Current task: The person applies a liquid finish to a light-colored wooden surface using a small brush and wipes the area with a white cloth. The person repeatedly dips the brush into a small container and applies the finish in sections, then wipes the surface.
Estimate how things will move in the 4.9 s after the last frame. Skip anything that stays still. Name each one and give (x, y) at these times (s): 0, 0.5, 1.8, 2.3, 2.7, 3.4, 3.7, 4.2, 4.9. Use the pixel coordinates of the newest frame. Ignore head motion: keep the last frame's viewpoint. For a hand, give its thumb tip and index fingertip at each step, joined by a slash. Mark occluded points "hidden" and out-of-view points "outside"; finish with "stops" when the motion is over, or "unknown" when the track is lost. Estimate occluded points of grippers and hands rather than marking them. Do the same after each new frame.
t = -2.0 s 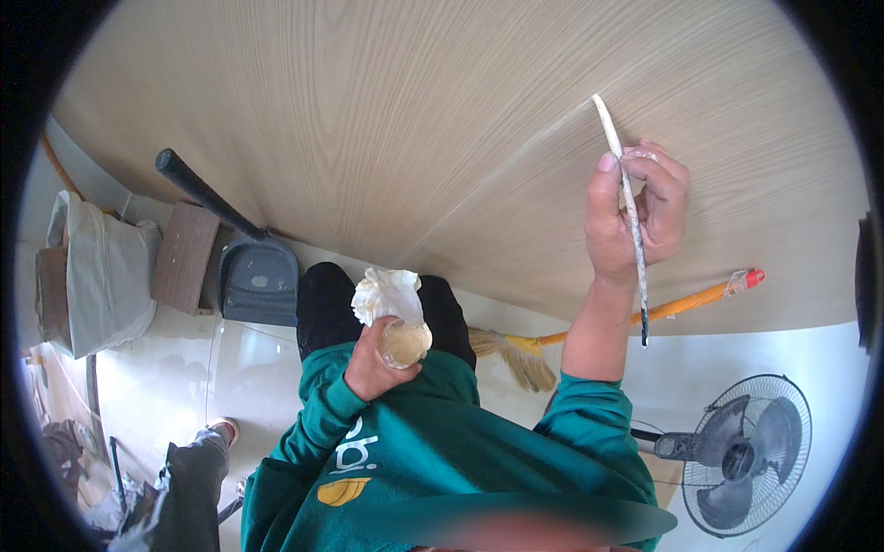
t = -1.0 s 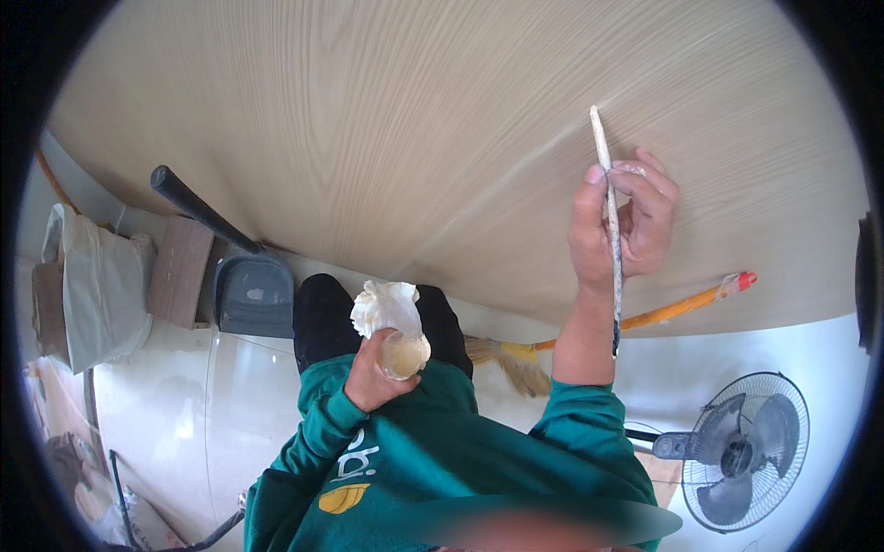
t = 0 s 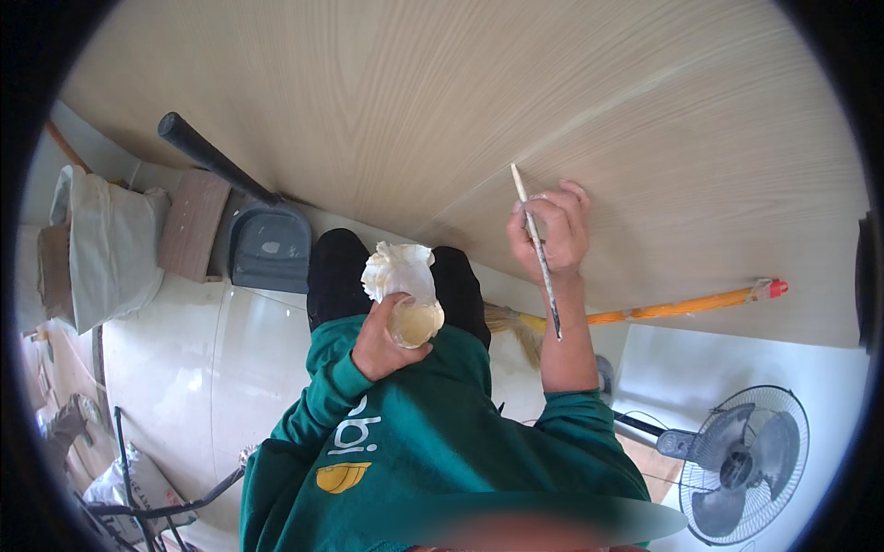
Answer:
small paintbrush: (539, 248) (531, 247) (532, 247) (532, 253) (529, 251) (518, 253) (521, 252) (507, 255) (510, 252)
right hand: (520, 207)/(527, 205) (514, 207)/(522, 209) (514, 208)/(522, 208) (504, 210)/(514, 211) (506, 208)/(517, 210) (500, 212)/(507, 212) (497, 214)/(506, 214) (491, 219)/(494, 217) (490, 219)/(494, 217)

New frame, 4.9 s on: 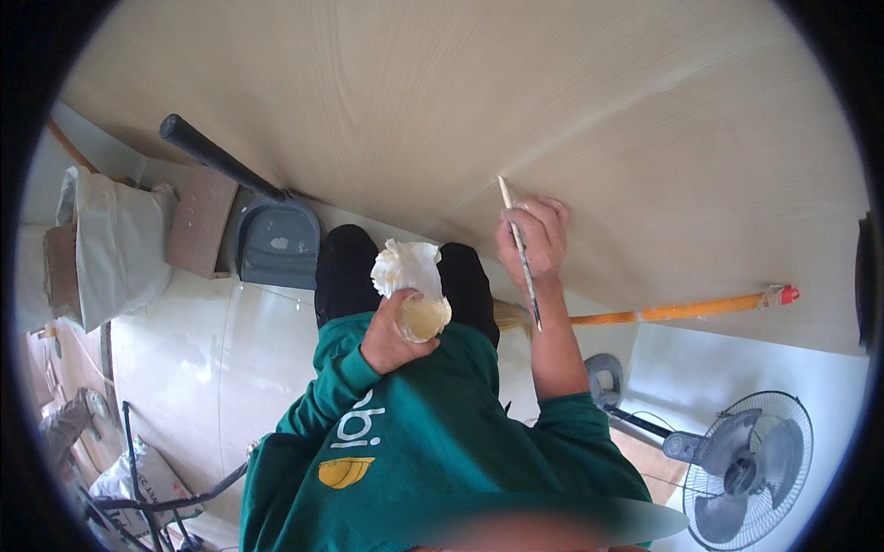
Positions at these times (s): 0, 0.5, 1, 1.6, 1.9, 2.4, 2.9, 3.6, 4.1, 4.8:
small paintbrush: (522, 251) (522, 255) (512, 284) (430, 362) (424, 363) (421, 372) (414, 371) (415, 379) (420, 379) (435, 374)
small clear plastic cup of finish: (423, 317) (425, 318) (423, 315) (419, 318) (421, 320) (419, 324) (413, 324) (414, 328) stops
white cloth: (406, 266) (407, 267) (405, 262) (411, 259) (412, 263) (411, 264) (407, 267) (408, 267) (431, 281) (851, 200)
left hand: (432, 344)/(416, 294) (434, 345)/(418, 294) (435, 340)/(417, 289) (439, 343)/(419, 291) (436, 347)/(418, 296) (434, 351)/(416, 299) (429, 352)/(411, 299) (426, 358)/(413, 303) (428, 371)/(423, 316) (434, 365)/(428, 308)
right hand: (502, 217)/(506, 215) (502, 219)/(507, 216) (473, 263)/(484, 260) (427, 363)/(422, 334) (542, 264)/(576, 236) (621, 106)/(771, 154) (546, 166)/(666, 175) (464, 262)/(521, 234) (474, 277)/(430, 264) unknown

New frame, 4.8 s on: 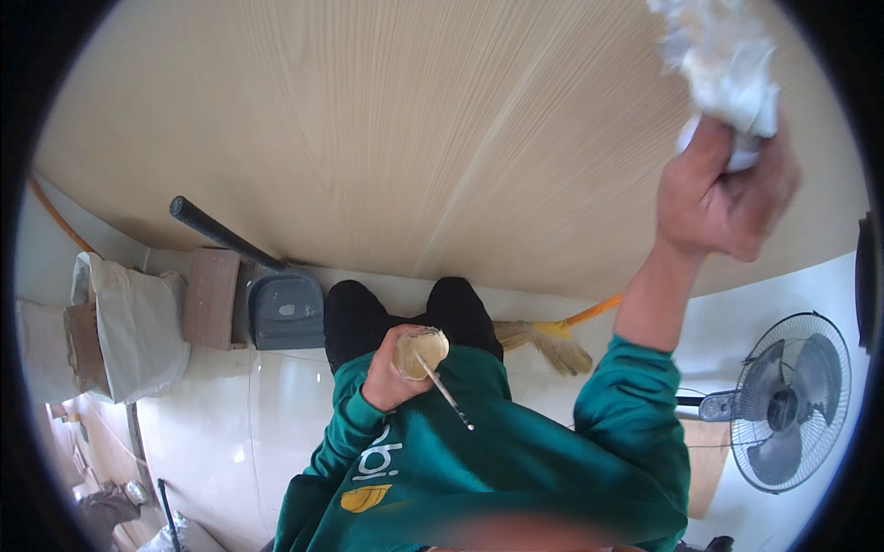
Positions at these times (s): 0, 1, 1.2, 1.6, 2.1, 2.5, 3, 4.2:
small paintbrush: (442, 389) (444, 390) (437, 387) (442, 385) (441, 387) (432, 392) (440, 390) (452, 298)
small clear plastic cup of finish: (420, 353) (417, 353) (412, 352) (416, 350) (415, 350) (406, 355) (419, 355) (413, 334)
white cloth: (721, 66) (677, 57) (549, 150) (592, 101) (661, 77) (482, 267) (457, 307) (380, 311)
left hand: (440, 382)/(422, 331) (438, 379)/(417, 330) (433, 378)/(411, 331) (436, 374)/(414, 327) (435, 376)/(415, 328) (427, 377)/(402, 330) (437, 378)/(414, 332) (444, 343)/(397, 314)
right hand: (698, 105)/(762, 94) (612, 108)/(610, 64) (517, 177)/(495, 149) (561, 135)/(541, 97) (621, 115)/(615, 62) (468, 301)/(457, 294) (466, 290)/(461, 280) (466, 341)/(441, 290)

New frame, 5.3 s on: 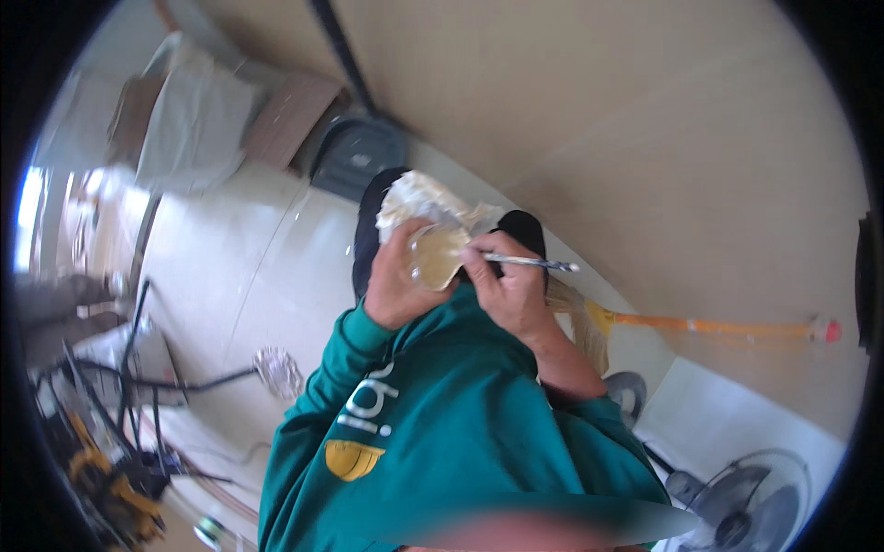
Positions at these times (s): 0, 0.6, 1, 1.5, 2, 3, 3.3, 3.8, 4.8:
small paintbrush: (514, 259) (470, 225) (472, 241) (482, 263) (472, 260) (504, 266) (499, 268) (502, 265) (544, 230)
small clear plastic cup of finish: (438, 257) (412, 228) (433, 237) (424, 242) (420, 245) (427, 241) (428, 236) (427, 234) (420, 236)
white cloth: (425, 204) (424, 183) (450, 200) (438, 199) (430, 204) (436, 204) (437, 200) (439, 200) (435, 207)
left hand: (453, 276)/(428, 222) (408, 255)/(420, 202) (429, 262)/(445, 215) (420, 263)/(435, 218) (417, 264)/(428, 221) (426, 262)/(432, 216) (427, 259)/(435, 211) (428, 257)/(434, 210) (416, 260)/(429, 217)
right hand: (464, 248)/(470, 245) (429, 220)/(438, 223) (442, 239)/(448, 238) (447, 250)/(452, 249) (440, 249)/(444, 247) (488, 253)/(488, 255) (475, 257)/(478, 254) (480, 256)/(481, 256) (535, 195)/(541, 198)

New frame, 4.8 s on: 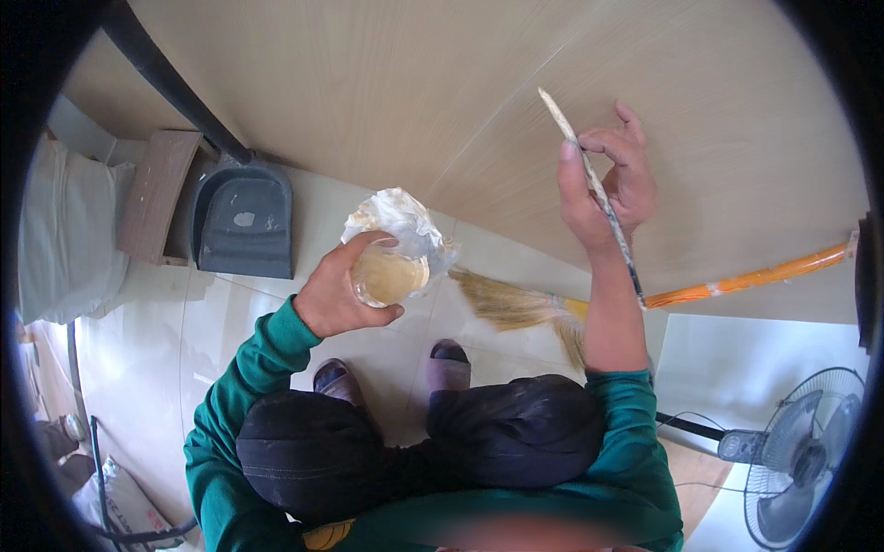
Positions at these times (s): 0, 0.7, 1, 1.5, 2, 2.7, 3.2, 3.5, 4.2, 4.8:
small paintbrush: (599, 190) (552, 166) (553, 167) (552, 168) (547, 164) (540, 170) (538, 165) (534, 166) (522, 174) (526, 167)
right hand: (564, 143)/(583, 141) (524, 123)/(534, 120) (523, 122)/(533, 118) (521, 122)/(529, 118) (518, 122)/(525, 119) (510, 127)/(518, 123) (512, 124)/(519, 118) (508, 124)/(516, 120) (499, 133)/(504, 127) (500, 128)/(507, 121)

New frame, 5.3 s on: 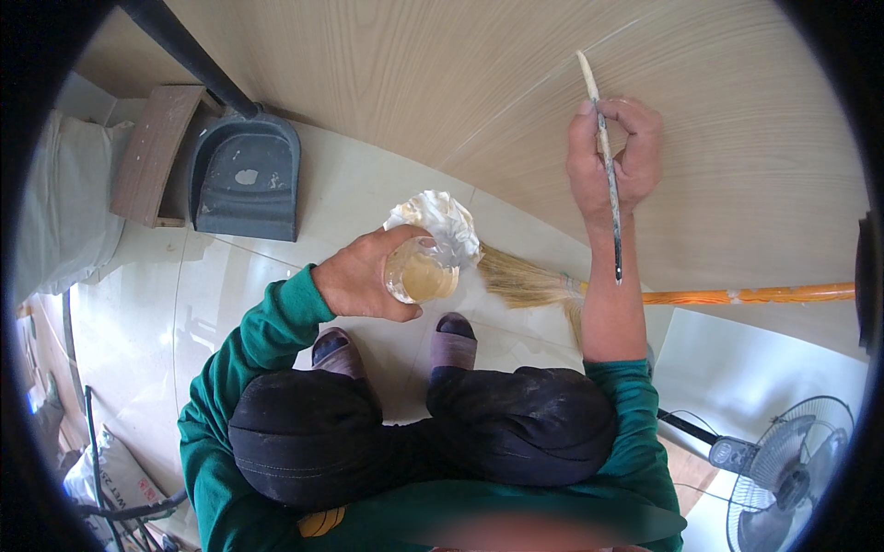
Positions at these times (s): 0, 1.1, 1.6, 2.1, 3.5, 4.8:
small paintbrush: (608, 160) (604, 159) (628, 196) (716, 95) (600, 274) (521, 255)
white cloth: (435, 221) (433, 223) (433, 223) (426, 222) (436, 199) (430, 221)
left hand: (413, 314)/(430, 241) (412, 315)/(430, 245) (411, 314)/(426, 244) (408, 310)/(421, 238) (433, 309)/(436, 225) (433, 305)/(429, 242)
right hand: (581, 107)/(600, 106) (580, 116)/(596, 110) (578, 140)/(609, 131) (613, 51)/(751, 74) (534, 277)/(532, 271) (474, 264)/(476, 265)

